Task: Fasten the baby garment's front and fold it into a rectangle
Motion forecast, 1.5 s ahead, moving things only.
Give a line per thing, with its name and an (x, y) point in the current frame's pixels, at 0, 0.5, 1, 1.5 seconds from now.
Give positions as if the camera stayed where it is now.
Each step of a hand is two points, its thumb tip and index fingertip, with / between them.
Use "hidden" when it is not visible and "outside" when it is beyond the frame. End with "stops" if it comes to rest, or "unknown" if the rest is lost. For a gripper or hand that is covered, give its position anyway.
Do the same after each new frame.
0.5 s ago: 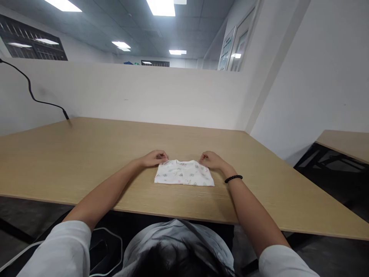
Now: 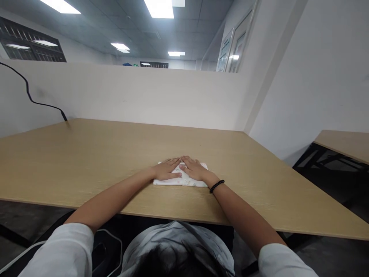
left hand: (182, 176)/(183, 160) (167, 161)/(167, 154) (156, 154)/(154, 149) (161, 158)/(159, 153)
right hand: (179, 166)/(180, 158) (197, 158)/(202, 155) (181, 163)/(183, 149) (169, 187)/(170, 168)

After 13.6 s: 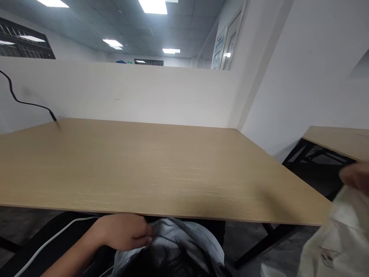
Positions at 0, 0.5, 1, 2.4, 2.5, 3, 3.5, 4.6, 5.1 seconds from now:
white printed baby shirt: hidden (300, 181) (191, 150) (170, 163) (168, 162) (169, 161) (167, 162) (169, 159) (171, 162)
left hand: (152, 242)/(147, 250) (210, 193)/(215, 176) (154, 135)/(157, 137) (161, 148)/(157, 148) (161, 148)/(157, 147) (157, 150)/(156, 150) (157, 149)/(157, 149) (170, 153)/(172, 150) (168, 153)/(172, 149)

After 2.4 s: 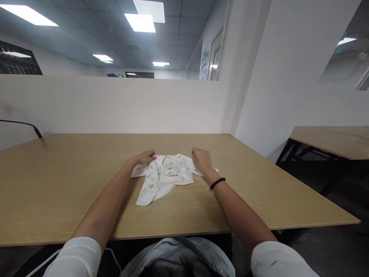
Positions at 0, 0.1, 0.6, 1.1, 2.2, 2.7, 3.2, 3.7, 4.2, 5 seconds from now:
left hand: (158, 159)/(154, 159) (158, 159)/(154, 158) (154, 162)/(153, 161) (154, 161)/(154, 160) (168, 163)/(169, 160) (166, 164)/(169, 159) (155, 167)/(160, 164) (164, 172)/(166, 170) (144, 167)/(139, 167) (161, 175)/(161, 173)
right hand: (191, 159)/(190, 157) (179, 162)/(180, 159) (182, 169)/(177, 168) (188, 179)/(184, 174) (188, 160)/(192, 167) (196, 179)/(196, 175) (192, 172)/(185, 165) (199, 196)/(198, 190) (200, 165)/(202, 164) (177, 175)/(178, 172)

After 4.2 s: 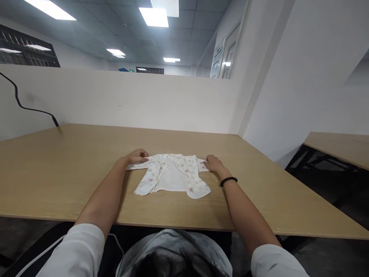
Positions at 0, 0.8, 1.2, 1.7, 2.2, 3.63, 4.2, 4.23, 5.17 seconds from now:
left hand: (149, 161)/(146, 160) (166, 170)/(166, 169) (170, 159)/(167, 160) (168, 154)/(167, 153) (144, 163)/(143, 160) (175, 174)/(180, 163) (176, 172)/(180, 162) (176, 172)/(180, 162) (177, 172)/(178, 160)
right hand: (205, 164)/(207, 163) (182, 171)/(182, 169) (186, 166)/(186, 167) (180, 162)/(180, 162) (174, 172)/(174, 165) (169, 197)/(170, 189) (177, 192)/(174, 193) (177, 194)/(175, 195) unknown

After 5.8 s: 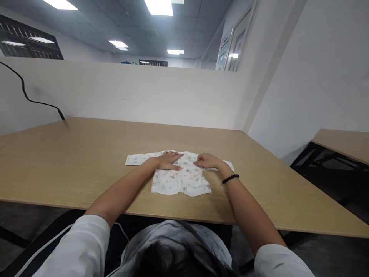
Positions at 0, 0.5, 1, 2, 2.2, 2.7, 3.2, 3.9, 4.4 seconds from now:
left hand: (181, 170)/(184, 156) (197, 178)/(200, 174) (207, 195)/(211, 194) (210, 191)/(205, 193) (209, 199)/(205, 198) (211, 200)/(205, 194) (174, 161)/(177, 161) (179, 159)/(181, 160) (179, 160)/(180, 160)
right hand: (195, 166)/(201, 166) (202, 160)/(203, 159) (191, 163)/(188, 159) (191, 163)/(187, 158) (192, 162)/(189, 158) (191, 165)/(189, 158) (178, 160)/(184, 161) (187, 154)/(186, 156) (183, 158)/(183, 160)

